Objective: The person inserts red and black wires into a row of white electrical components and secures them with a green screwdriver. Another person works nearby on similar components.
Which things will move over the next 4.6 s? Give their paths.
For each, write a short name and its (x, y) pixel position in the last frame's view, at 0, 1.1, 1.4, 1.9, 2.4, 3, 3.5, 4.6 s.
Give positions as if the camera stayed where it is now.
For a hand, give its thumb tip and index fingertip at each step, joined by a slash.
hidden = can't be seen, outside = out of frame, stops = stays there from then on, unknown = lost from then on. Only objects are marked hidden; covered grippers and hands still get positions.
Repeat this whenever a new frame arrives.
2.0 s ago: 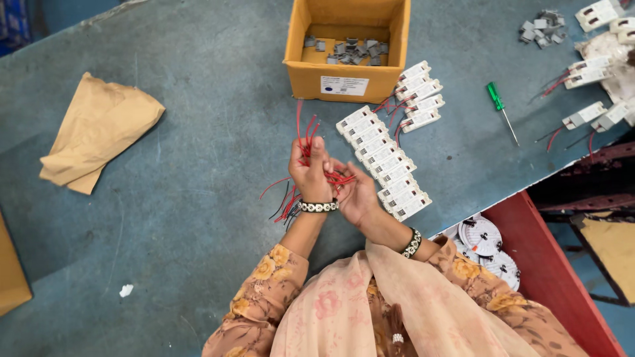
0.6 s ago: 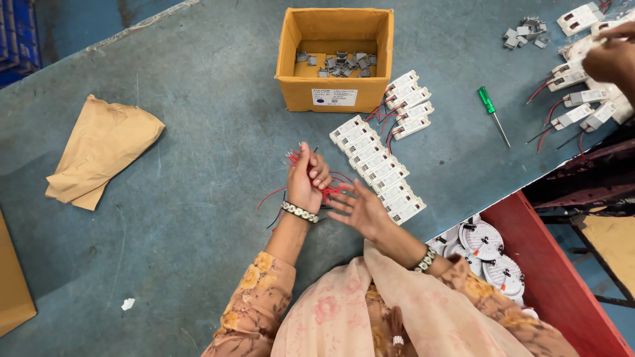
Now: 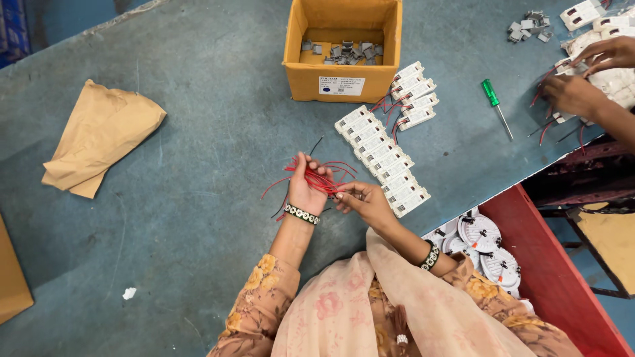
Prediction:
bunch of red wires: (316, 179) (354, 212) (368, 220) (332, 218) (351, 231) (340, 241) (357, 226) (347, 117)
green screwdriver: (494, 101) (494, 101) (494, 101) (494, 101) (494, 101) (507, 103) (578, 157) (434, 196)
left hand: (296, 155)/(306, 162) (350, 229)/(349, 199) (359, 227)/(357, 216) (334, 226)/(332, 230) (358, 236)/(352, 233) (359, 231)/(353, 230) (366, 226)/(371, 224) (351, 121)/(347, 117)
right hand: (341, 194)/(335, 191) (349, 212)/(346, 223) (366, 219)/(360, 226) (380, 200)/(372, 198) (474, 144)/(481, 136) (496, 119)/(498, 105) (539, 158)/(561, 137) (416, 213)/(432, 183)

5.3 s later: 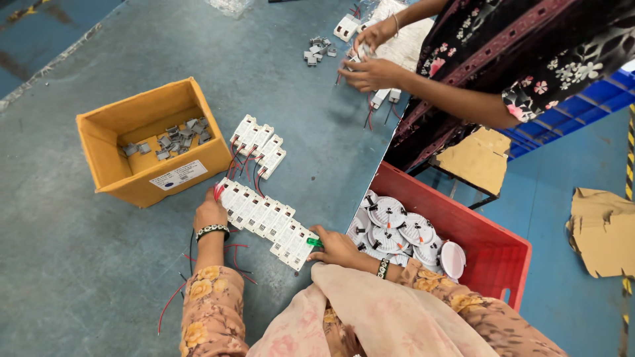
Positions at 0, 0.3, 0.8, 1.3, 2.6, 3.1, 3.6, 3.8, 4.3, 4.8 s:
bunch of red wires: (217, 191) (205, 226) (236, 302) (239, 284) (254, 277) (259, 277) (264, 276) stops
green screwdriver: (312, 241) (338, 225) (399, 177) (337, 200) (288, 246) (277, 255) (273, 258) (272, 260) (268, 265) (264, 274)
left hand: (218, 200)/(210, 190) (213, 224)/(209, 230) (242, 302)/(240, 304) (244, 291)/(242, 288) (266, 279)/(260, 278) (270, 275)/(262, 278) stops
right hand: (307, 259)/(310, 229) (328, 229)/(334, 229) (390, 161)/(379, 174) (341, 190)/(345, 185) (303, 234)/(305, 222) (296, 240)/(298, 229) (293, 242)/(297, 232) (291, 245)/(296, 234) (288, 250)/(294, 239) (280, 257)/(287, 249)

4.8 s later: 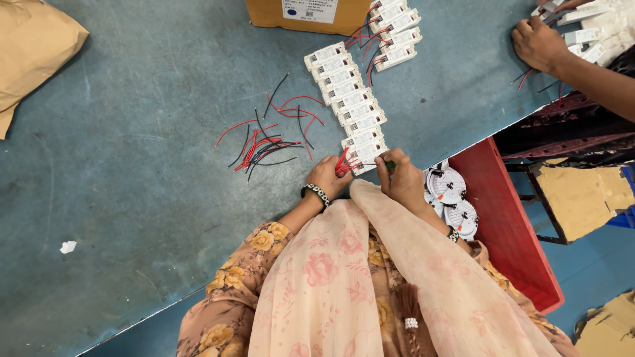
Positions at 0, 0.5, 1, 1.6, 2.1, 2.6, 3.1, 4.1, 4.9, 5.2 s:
bunch of red wires: (342, 166) (344, 164) (343, 164) (345, 162) (336, 154) (331, 149) (331, 154) (332, 152) (335, 152) (337, 148)
green screwdriver: (383, 165) (385, 165) (385, 165) (384, 164) (396, 156) (389, 149) (386, 150) (385, 150) (380, 154) (381, 154)
left hand: (348, 171)/(337, 168) (351, 170)/(338, 168) (350, 171)/(337, 167) (352, 169)/(339, 167) (345, 158)/(342, 162) (335, 153)/(334, 152) (339, 161)/(333, 154) (343, 162)/(336, 153) (344, 162)/(337, 154) (346, 156)/(341, 150)
right hand: (377, 160)/(391, 157) (377, 159)/(393, 158) (379, 159)/(394, 157) (378, 158)/(392, 157) (396, 151)/(409, 146) (389, 143)/(401, 140) (385, 145)/(397, 141) (380, 146)/(395, 142) (374, 150)/(389, 146) (374, 150)/(389, 146)

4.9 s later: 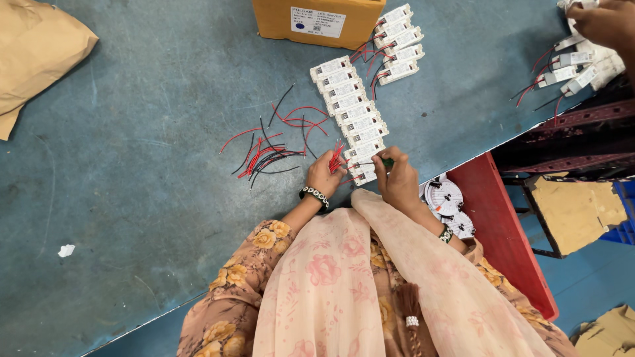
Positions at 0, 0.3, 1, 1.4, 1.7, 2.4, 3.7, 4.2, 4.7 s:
bunch of red wires: (335, 161) (338, 157) (325, 148) (331, 147) (337, 152) (341, 155) (336, 143) stops
green screwdriver: (380, 163) (381, 162) (391, 148) (386, 145) (384, 147) (384, 149) (395, 137) (388, 134) (382, 135)
left hand: (344, 170)/(337, 162) (346, 165)/(341, 159) (331, 152)/(333, 149) (334, 149)/(332, 149) (341, 157)/(334, 152) (344, 157)/(338, 158) (340, 142)/(334, 140) stops
right hand: (375, 158)/(389, 154) (375, 158)/(390, 154) (390, 146)/(402, 141) (385, 141)/(397, 137) (380, 143)/(393, 140) (378, 145)/(391, 143) (395, 132)/(406, 127) (389, 128)/(400, 125) (377, 131)/(390, 129)

